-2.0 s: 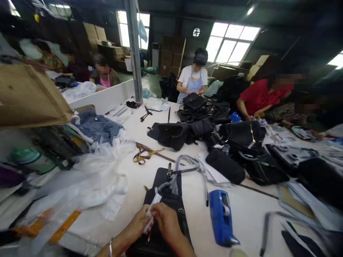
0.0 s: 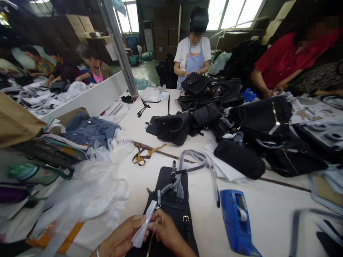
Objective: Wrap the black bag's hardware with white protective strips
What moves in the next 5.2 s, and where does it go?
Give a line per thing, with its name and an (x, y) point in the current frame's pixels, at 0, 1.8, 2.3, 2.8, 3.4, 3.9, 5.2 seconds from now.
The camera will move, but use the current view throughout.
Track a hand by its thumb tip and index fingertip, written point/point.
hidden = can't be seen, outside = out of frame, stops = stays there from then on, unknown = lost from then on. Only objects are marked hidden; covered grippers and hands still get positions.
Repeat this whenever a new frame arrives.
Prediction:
white protective strip: (145, 225) hidden hidden hidden (136, 236) (139, 226) hidden
piece of clear tape: hidden hidden (259, 254) outside (152, 209) hidden hidden
right hand: (150, 221)/(154, 219) (266, 253)/outside (267, 256)/outside outside (155, 213)/(153, 216) (155, 207)/(157, 197) (210, 181)/(209, 178)

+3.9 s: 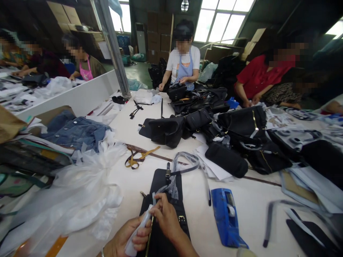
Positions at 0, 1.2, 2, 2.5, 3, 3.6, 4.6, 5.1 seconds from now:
white protective strip: (139, 231) hidden hidden hidden (147, 232) stops
white protective strip: hidden hidden (215, 170) (207, 183) (226, 225) (207, 253) (208, 251) (205, 250)
right hand: (153, 210)/(155, 200) (204, 181)/(203, 179) (216, 174)/(215, 175) (217, 189)/(213, 189) (245, 242)/(243, 226) (224, 249)/(217, 238) (218, 237)/(212, 234) (220, 244)/(212, 242)

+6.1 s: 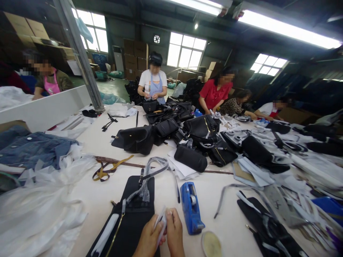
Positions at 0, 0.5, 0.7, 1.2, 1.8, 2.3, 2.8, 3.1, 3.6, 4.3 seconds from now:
white protective strip: (161, 226) (162, 222) (165, 221) (166, 226) (158, 230) (156, 232) (153, 232) (154, 232) (154, 231) (154, 229)
piece of clear tape: hidden hidden hidden hidden (199, 215) (202, 228) (166, 219) (160, 215) hidden hidden
left hand: (166, 220)/(167, 223) (163, 220)/(165, 217) (162, 227)/(168, 224) (166, 231)/(170, 222) (165, 219)/(161, 221) (163, 219)/(161, 222) (160, 218)/(158, 222) stops
right hand: (169, 212)/(166, 218) (168, 213)/(166, 222) (168, 214)/(167, 223) (172, 215)/(168, 224) (203, 214)/(203, 219) (206, 230)/(204, 239) (173, 219)/(169, 222) (165, 218)/(161, 220) (168, 218)/(167, 209) (168, 218)/(163, 210)

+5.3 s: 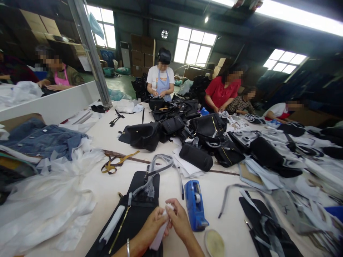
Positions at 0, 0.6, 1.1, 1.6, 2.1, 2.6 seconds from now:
piece of clear tape: hidden hidden hidden (204, 218) (206, 227) (170, 228)
left hand: (167, 213)/(167, 217) (159, 223)/(166, 225) (161, 224)/(164, 227) (165, 224)/(165, 231) stops
right hand: (168, 206)/(167, 204) (165, 225)/(164, 218) (157, 242)/(161, 224) (208, 217)/(206, 221) (209, 227)/(209, 238) (175, 230)/(171, 232)

